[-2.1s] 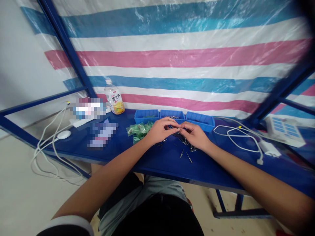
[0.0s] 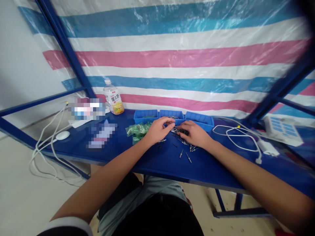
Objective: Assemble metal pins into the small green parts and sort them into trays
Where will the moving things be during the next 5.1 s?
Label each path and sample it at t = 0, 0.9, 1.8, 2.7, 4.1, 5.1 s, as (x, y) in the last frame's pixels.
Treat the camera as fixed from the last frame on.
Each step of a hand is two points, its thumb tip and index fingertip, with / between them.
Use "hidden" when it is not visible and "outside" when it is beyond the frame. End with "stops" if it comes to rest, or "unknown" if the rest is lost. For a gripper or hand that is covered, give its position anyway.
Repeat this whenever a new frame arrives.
left hand: (174, 125)/(176, 123) (175, 126)/(177, 123) (177, 128)/(178, 126) (178, 128)/(180, 127) (178, 131)/(181, 128) (177, 131)/(177, 129)
right hand: (179, 134)/(176, 130) (179, 128)/(178, 123) (178, 131)/(177, 134) (178, 131)/(177, 137) (178, 133)/(178, 139) (175, 132)/(175, 138)

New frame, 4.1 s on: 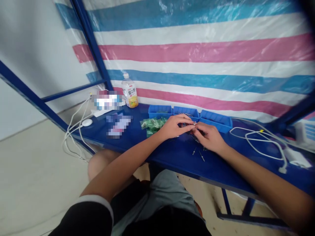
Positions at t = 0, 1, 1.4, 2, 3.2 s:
left hand: (193, 127)/(196, 125) (192, 127)/(192, 125) (192, 125)/(192, 124) (192, 126)/(191, 125) (182, 123)/(188, 122)
right hand: (193, 130)/(192, 135) (190, 128)/(188, 134) (190, 128)/(189, 135) (190, 128)/(188, 134) (189, 134)/(184, 133)

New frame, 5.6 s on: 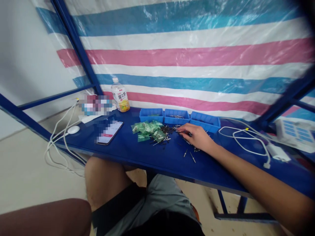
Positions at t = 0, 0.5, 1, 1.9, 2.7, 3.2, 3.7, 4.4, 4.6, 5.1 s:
right hand: (182, 133)/(177, 132) (182, 134)/(178, 133) (182, 132)/(179, 130) (184, 127)/(182, 127) (184, 126)/(182, 131) (182, 129)/(180, 131) (183, 128)/(180, 130) (183, 133)/(179, 129) (180, 138)/(175, 133) (184, 133)/(180, 133)

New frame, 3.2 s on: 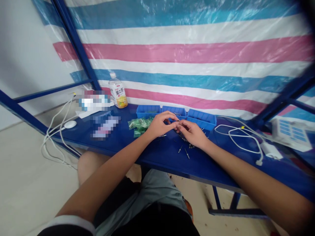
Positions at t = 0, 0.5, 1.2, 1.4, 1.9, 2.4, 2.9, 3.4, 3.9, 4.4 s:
left hand: (178, 123)/(179, 122) (178, 123)/(178, 122) (168, 120)/(170, 121) (169, 121)/(172, 122) (171, 123)/(174, 124) (174, 126)/(180, 121) (174, 120)/(177, 118) (174, 125)/(177, 108) (173, 125)/(181, 117) (176, 124)/(182, 116)
right hand: (177, 126)/(175, 128) (179, 125)/(175, 127) (178, 130)/(175, 126) (176, 135)/(171, 129) (180, 130)/(176, 130) (180, 125)/(180, 121) (181, 124)/(180, 121) (179, 126)/(177, 122) (178, 127)/(177, 127) (178, 127)/(177, 127)

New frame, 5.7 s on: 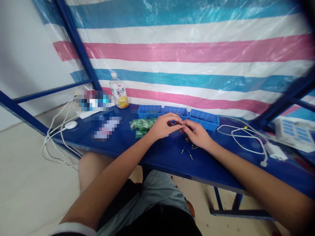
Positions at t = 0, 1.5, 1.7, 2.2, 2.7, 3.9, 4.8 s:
thin metal pin: (183, 125) (183, 124) (183, 125) (182, 122) (198, 112) hidden hidden
left hand: (182, 126)/(183, 124) (182, 126)/(183, 123) (183, 128)/(183, 125) (180, 123)/(181, 121) (178, 123)/(180, 122) (176, 125)/(181, 119) (179, 126)/(186, 118)
right hand: (182, 127)/(179, 129) (181, 127)/(180, 131) (181, 128)/(179, 128) (183, 125)/(180, 127) (196, 113)/(191, 116) (184, 128)/(181, 128) (183, 125)/(185, 120)

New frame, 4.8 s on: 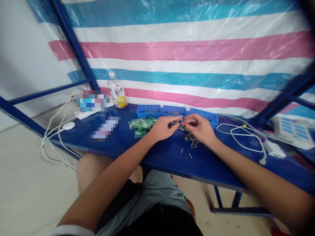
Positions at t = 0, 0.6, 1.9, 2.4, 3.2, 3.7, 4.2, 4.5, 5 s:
thin metal pin: (182, 121) (183, 122) (178, 123) (181, 123) (179, 123) (181, 121) (181, 119) (182, 110) hidden
left hand: (178, 125)/(185, 117) (178, 124)/(182, 117) (178, 124)/(178, 121) (179, 124)/(182, 119) (178, 125)/(177, 123) (180, 123)/(181, 121) (178, 121)/(181, 119) (177, 123)/(179, 123) (176, 123)/(179, 123)
right hand: (182, 124)/(184, 119) (184, 124)/(184, 120) (183, 126)/(179, 121) (185, 125)/(182, 122) (183, 126)/(179, 123) (182, 125)/(179, 127) (182, 123)/(179, 125) (184, 114)/(184, 120) (190, 159)/(185, 128)

